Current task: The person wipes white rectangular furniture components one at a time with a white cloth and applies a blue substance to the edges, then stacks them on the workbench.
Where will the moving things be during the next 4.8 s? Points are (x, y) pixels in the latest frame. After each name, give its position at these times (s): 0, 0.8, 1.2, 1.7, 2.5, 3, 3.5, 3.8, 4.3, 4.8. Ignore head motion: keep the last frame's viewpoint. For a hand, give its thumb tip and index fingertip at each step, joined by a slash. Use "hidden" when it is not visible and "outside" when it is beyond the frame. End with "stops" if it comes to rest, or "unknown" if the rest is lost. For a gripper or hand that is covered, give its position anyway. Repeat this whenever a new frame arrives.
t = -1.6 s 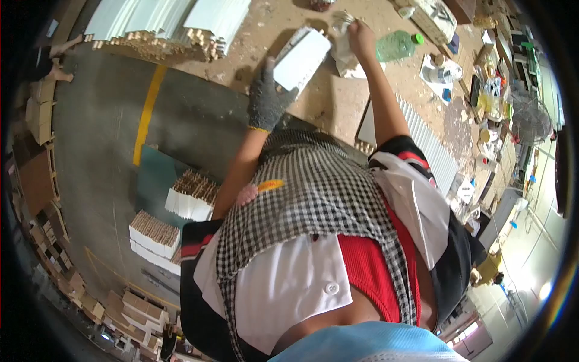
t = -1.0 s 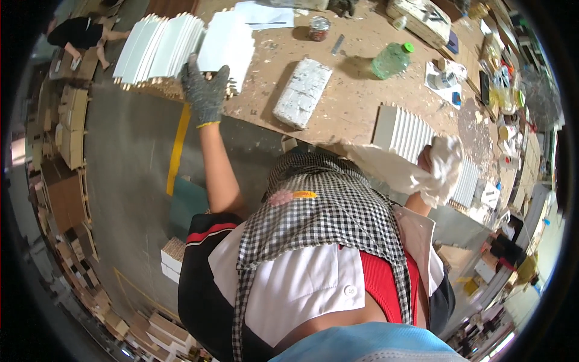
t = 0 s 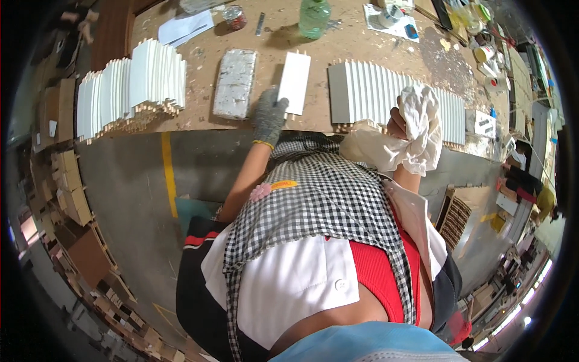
white cloth: (407, 136) (301, 86) (283, 84) (303, 72) (302, 92) (303, 67) (305, 61) (351, 90) (407, 156) (413, 168)
white doweled panel: (294, 82) (244, 84) (244, 74) (246, 76) (250, 81) (247, 83) (246, 75) (136, 61) (140, 68) (140, 68)
left hand: (288, 100)/(279, 91) (261, 107)/(224, 99) (240, 108)/(232, 93) (241, 102)/(230, 101) (257, 108)/(219, 99) (243, 113)/(227, 104) (226, 116)/(220, 107) (150, 91)/(126, 92) (320, 91)/(306, 70) (344, 98)/(323, 78)
right hand: (429, 108)/(417, 103) (254, 73)/(247, 60) (249, 106)/(236, 100) (311, 25)/(301, 30) (280, 43)/(283, 46) (292, 30)/(299, 29) (299, 18)/(296, 21) (365, 60)/(358, 57) (455, 151)/(443, 161) (456, 167)/(449, 173)

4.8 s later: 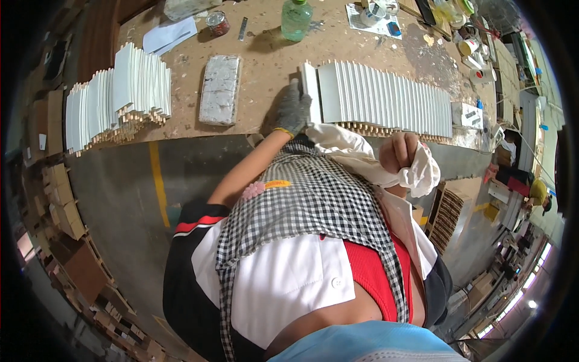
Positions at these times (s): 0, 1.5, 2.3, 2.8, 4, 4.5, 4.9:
white cloth: (375, 158) (247, 101) (276, 94) (236, 100) (289, 85) stops
small blue scraper: (394, 29) (394, 29) (394, 29) (394, 29) (394, 29) (406, 42) (287, 53)
white doweled panel: (310, 93) (208, 92) (207, 79) (219, 80) (237, 83) (222, 101) (226, 97)
left hand: (313, 97)/(292, 79) (229, 107)/(199, 101) (213, 103)/(200, 100) (224, 117)/(197, 106) (249, 113)/(216, 99) (217, 133)/(194, 115) (216, 130)/(198, 108)
right hand: (420, 154)/(415, 161) (236, 77)/(224, 70) (306, 56)/(295, 57) (218, 121)/(207, 117) (357, 35)/(355, 31) (403, 43)/(407, 38) (297, 63)/(285, 49)

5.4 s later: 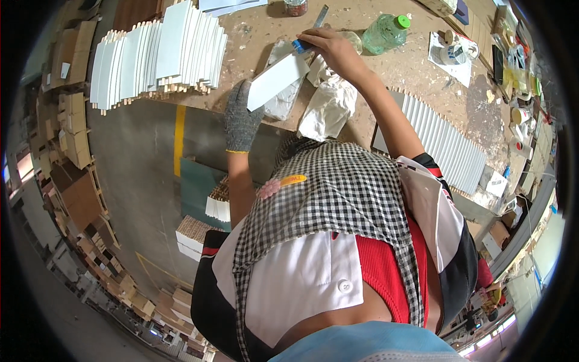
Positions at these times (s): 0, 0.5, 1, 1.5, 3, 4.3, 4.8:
white cloth: (330, 98) (330, 98) (330, 98) (328, 95) (377, 154) (382, 154) (289, 44)
small blue scraper: (300, 44) (344, 51) (469, 76) stops
white doweled panel: (277, 81) (283, 78) (270, 84) (279, 81) (170, 31) stops
white doweled panel: (383, 131) (383, 131) (383, 131) (383, 131) (383, 131) (285, 70) (279, 79)
left hand: (261, 104)/(248, 82) (269, 106)/(252, 81) (268, 114)/(247, 96) (280, 111)/(252, 88) (221, 47)/(175, 38) (280, 87)/(268, 73) (285, 98)/(249, 82)
right hand: (315, 48)/(302, 35) (351, 58)/(345, 41) (461, 76)/(466, 80) (331, 67)/(336, 49) (385, 149)/(376, 144) (405, 124)/(390, 120) (299, 55)/(292, 32)

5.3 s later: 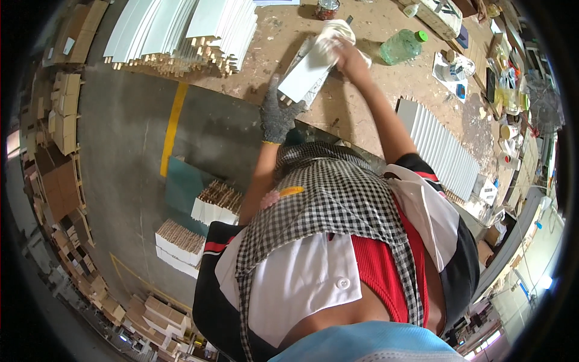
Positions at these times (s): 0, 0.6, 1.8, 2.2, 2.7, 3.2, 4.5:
white cloth: (335, 41) (390, 77) (364, 53) (324, 36) (303, 56) (377, 83) (383, 87)
small blue scraper: (460, 91) (460, 91) (460, 91) (460, 91) (460, 91) (460, 91) (342, 33)
white doweled panel: (305, 74) (314, 73) (319, 69) (310, 75) (292, 82) (318, 60) (318, 63)
left hand: (305, 102)/(277, 77) (298, 94)/(283, 87) (318, 100)/(291, 74) (312, 102)/(292, 76) (281, 80)/(291, 78) (295, 99)/(286, 80) (292, 99)/(281, 73)
right hand: (334, 50)/(334, 42) (414, 67)/(402, 62) (366, 48)/(365, 41) (325, 51)/(319, 40) (307, 77)/(295, 63) (391, 85)/(390, 83) (347, 43)/(335, 31)

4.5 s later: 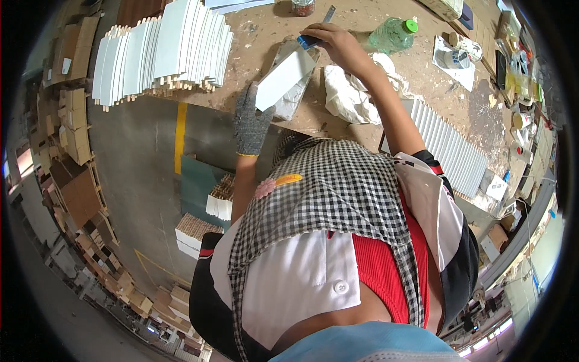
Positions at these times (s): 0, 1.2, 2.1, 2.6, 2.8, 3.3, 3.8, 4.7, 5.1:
white cloth: (357, 93) (357, 93) (357, 93) (357, 93) (357, 93) (357, 93) (357, 93) (330, 59) (283, 94)
small blue scraper: (307, 41) (313, 39) (329, 54) (290, 107) (277, 117) (427, 98) (471, 69) (471, 75) (471, 75)
white doweled panel: (284, 79) (281, 82) (282, 78) (277, 79) (282, 76) (275, 80) (263, 81) (282, 75) (293, 63)
left hand: (272, 108)/(256, 85) (255, 98)/(271, 95) (248, 91)/(273, 88) (249, 93)/(276, 86) (252, 93)/(278, 85) (281, 104)/(273, 92) (269, 103)/(255, 89) (253, 87)/(272, 80) (262, 77)/(283, 75)
right hand: (322, 42)/(306, 31) (323, 42)/(313, 28) (341, 60)/(333, 46) (308, 115)/(296, 96) (295, 123)/(281, 106) (429, 106)/(423, 89) (453, 75)/(457, 76) (332, 42)/(337, 38) (296, 131)/(278, 127)

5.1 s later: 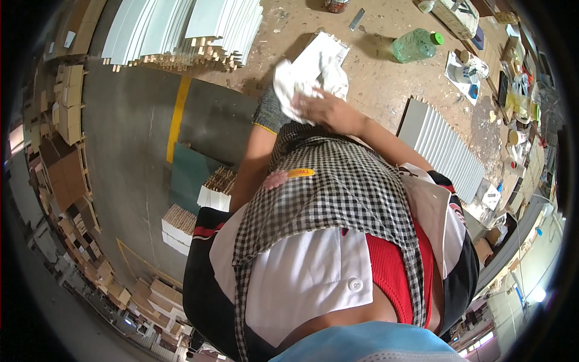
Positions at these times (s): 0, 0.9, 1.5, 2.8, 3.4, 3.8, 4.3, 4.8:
white cloth: (309, 83) (383, 38) (374, 53) (385, 175) (412, 174) (406, 161) (465, 33) (421, 26)
white doweled panel: (317, 56) (319, 69) (303, 66) hidden hidden hidden hidden hidden
white doweled panel: (412, 122) hidden hidden (411, 116) (355, 68) (314, 54) (334, 70) (334, 68)
left hand: (286, 65)/(304, 67) (302, 100)/(307, 76) (300, 98)/(273, 71) (412, 143)/(407, 107) (341, 70)/(333, 66) (304, 51)/(300, 51) (332, 66)/(317, 66) (338, 97)/(317, 65)
right hand: (313, 121)/(297, 115) (395, 16)/(382, 27) (379, 37)/(378, 41) (381, 170)/(380, 172) (400, 155)/(402, 158) (392, 148)/(393, 146) (442, 42)/(454, 34) (408, 27)/(417, 21)

